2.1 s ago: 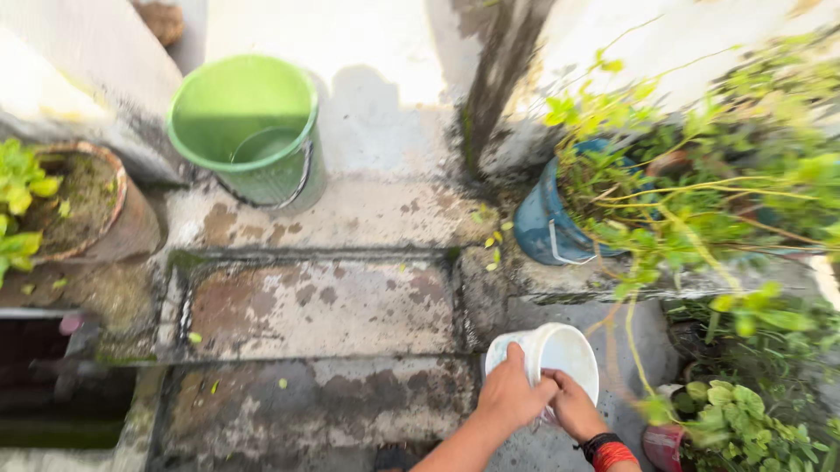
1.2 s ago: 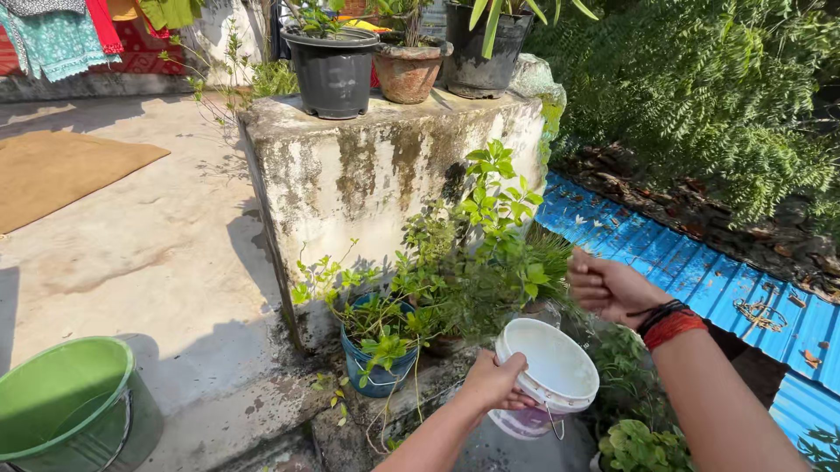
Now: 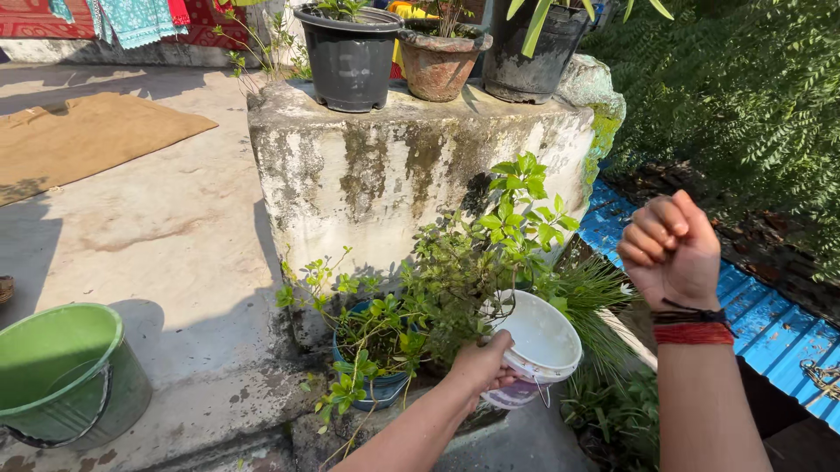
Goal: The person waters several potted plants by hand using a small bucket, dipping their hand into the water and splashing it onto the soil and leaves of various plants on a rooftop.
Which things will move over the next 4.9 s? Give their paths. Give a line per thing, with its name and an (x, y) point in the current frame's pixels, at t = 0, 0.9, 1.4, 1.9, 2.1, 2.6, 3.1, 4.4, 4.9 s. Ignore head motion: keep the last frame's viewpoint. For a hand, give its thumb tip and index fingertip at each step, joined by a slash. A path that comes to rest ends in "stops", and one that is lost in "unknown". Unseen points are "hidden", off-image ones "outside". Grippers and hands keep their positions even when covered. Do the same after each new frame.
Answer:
small white plastic bucket with purple label: (529, 346) (538, 355) (569, 389) (563, 416) (557, 400) (552, 384) (605, 396) (574, 433) (520, 411)
left hand: (510, 338)/(515, 354) (525, 326)/(496, 322) (566, 388)/(549, 399) (545, 400)/(542, 413) (540, 386)/(520, 381) (539, 366)/(514, 361) (612, 394)/(566, 357) (570, 432)/(531, 394) (503, 404)/(478, 392)
right hand: (661, 217)/(662, 250) (555, 280)/(557, 279) (539, 393)/(538, 383) (834, 254)/(802, 267) (665, 161)/(657, 175) (599, 249)/(591, 257) (556, 373)/(566, 392) (536, 408)/(545, 421) (756, 260)/(729, 264)

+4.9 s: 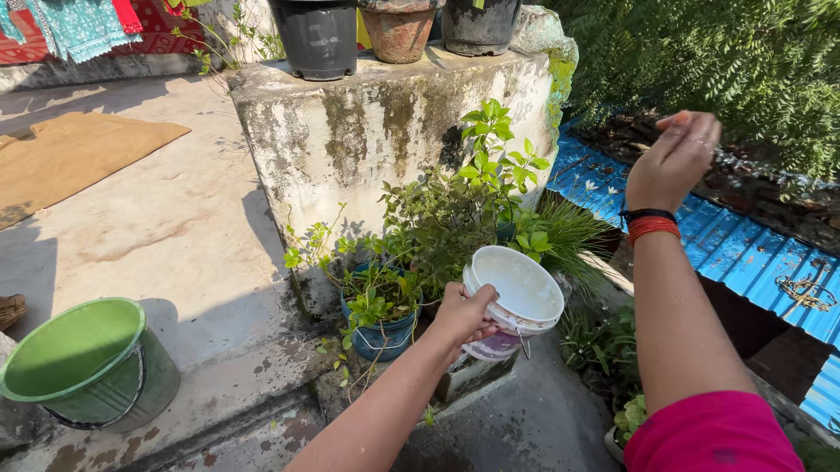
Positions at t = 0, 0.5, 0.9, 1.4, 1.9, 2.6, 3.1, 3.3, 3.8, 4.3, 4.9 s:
small white plastic bucket with purple label: (509, 302) (531, 317) (535, 321) (534, 309) (603, 369) (640, 240) (623, 262) (617, 282) (564, 316) (467, 314) (351, 308)
left hand: (494, 296)/(474, 296) (518, 311)/(495, 309) (526, 321)/(505, 316) (517, 303)/(500, 305) (529, 326)/(527, 333) (558, 245)/(557, 250) (546, 251)/(547, 253) (547, 251)/(550, 255) (530, 286)/(531, 293) (430, 292)/(432, 287) (262, 332)/(271, 317)
right hand: (672, 145)/(656, 154) (523, 312)/(523, 319) (527, 322)/(537, 336) (565, 266)/(566, 271) (602, 323)/(616, 336) (649, 215)/(656, 236) (625, 226)/(641, 249) (624, 234)/(633, 254) (586, 308)/(587, 322) (492, 303)/(492, 312) (377, 309)/(389, 319)

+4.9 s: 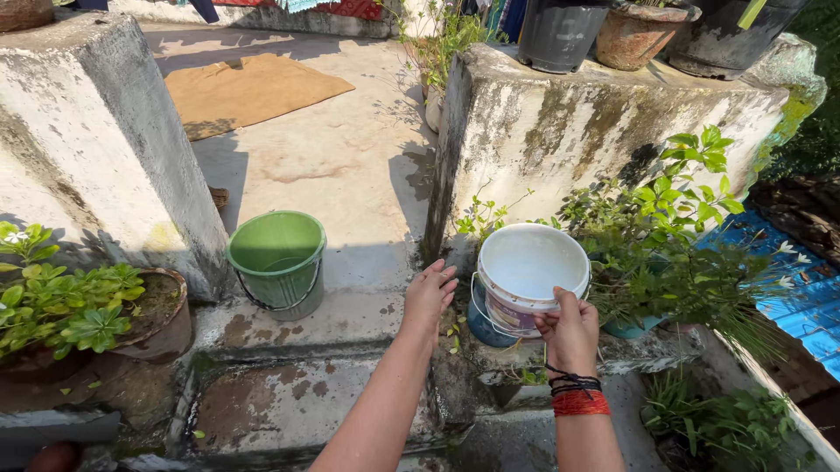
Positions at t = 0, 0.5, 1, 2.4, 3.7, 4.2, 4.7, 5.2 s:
small white plastic bucket with purple label: (530, 278) (452, 274) (356, 260) (267, 220) (291, 256) (288, 249) stops
left hand: (440, 272)/(443, 262) (353, 282)/(354, 270) (246, 300)/(246, 284) (178, 244)/(190, 236) (250, 240)/(232, 223) (246, 243)/(240, 222) stops
right hand: (560, 288)/(564, 300) (479, 283)/(485, 293) (384, 265)/(386, 280) (288, 231)/(301, 234) (282, 275)/(291, 267) (276, 259)/(285, 249) (266, 249)/(287, 245) (272, 261)/(288, 246)

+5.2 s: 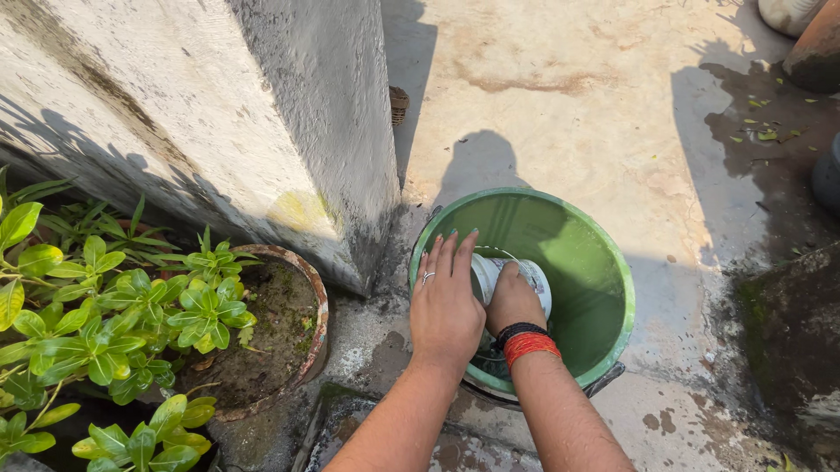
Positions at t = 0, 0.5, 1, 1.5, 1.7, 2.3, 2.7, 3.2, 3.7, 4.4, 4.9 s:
small white plastic bucket with purple label: (509, 288) (499, 290) (602, 308) outside outside outside outside stops
left hand: (462, 288)/(468, 233) (470, 283)/(462, 231) (497, 306)/(472, 257) outside outside outside outside outside outside outside outside/(586, 469)
right hand: (477, 297)/(510, 273) (484, 286)/(519, 278) (624, 339)/(632, 345) outside outside outside outside outside outside outside/(571, 467) outside

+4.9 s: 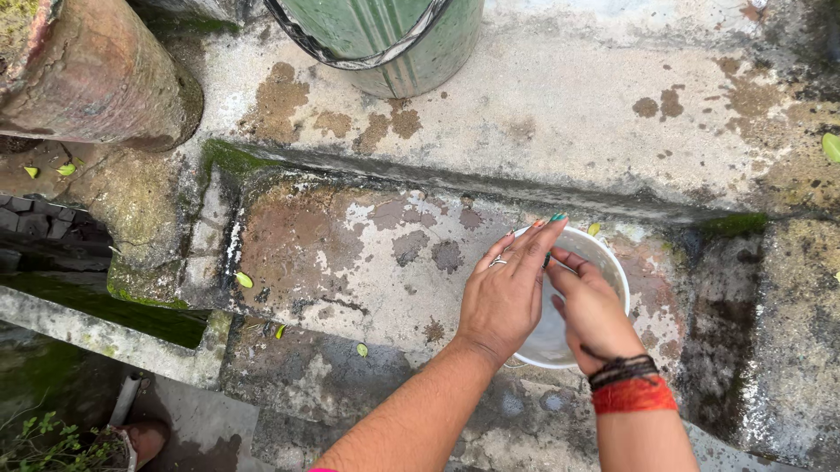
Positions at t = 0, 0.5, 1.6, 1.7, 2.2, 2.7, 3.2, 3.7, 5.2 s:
left hand: (533, 269)/(558, 216) (530, 269)/(551, 209) (526, 259)/(545, 213) (525, 259)/(545, 215) (528, 263)/(553, 224) (523, 258)/(542, 218) (497, 263)/(504, 221) (489, 268)/(504, 229) unknown
right hand: (558, 267)/(551, 255) (564, 258)/(553, 251) (562, 241)/(558, 237) (562, 249)/(559, 240) (577, 274)/(632, 241) (600, 277)/(611, 249) (604, 283)/(610, 256) (598, 287)/(601, 265) unknown

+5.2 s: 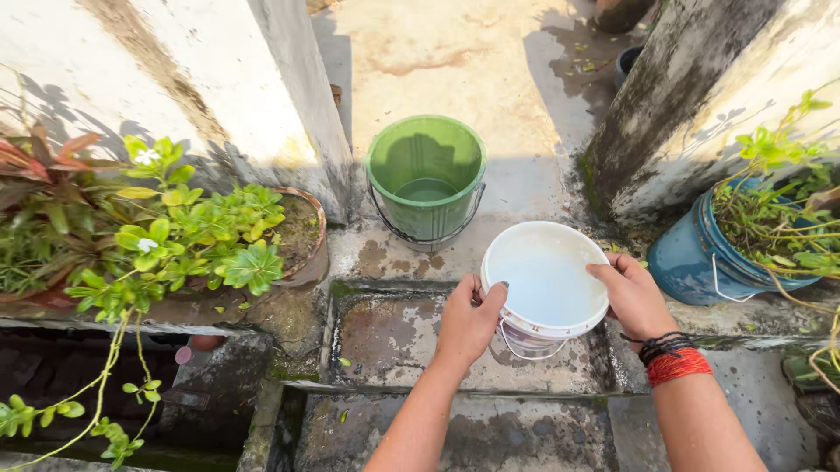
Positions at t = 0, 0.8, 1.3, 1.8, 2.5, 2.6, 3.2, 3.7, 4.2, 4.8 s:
small white plastic bucket with purple label: (542, 286) (210, 462) outside outside outside outside outside (361, 368) outside outside
left hand: (503, 285)/(486, 302) (212, 360)/(197, 403) outside/(8, 444) outside outside outside (5, 307)/(19, 341) (354, 289)/(340, 313) (825, 208)/(755, 257) outside
right hand: (592, 267)/(589, 264) (354, 326)/(344, 318) outside outside outside outside/(14, 56) (153, 291)/(175, 281) (404, 293)/(411, 288) outside outside

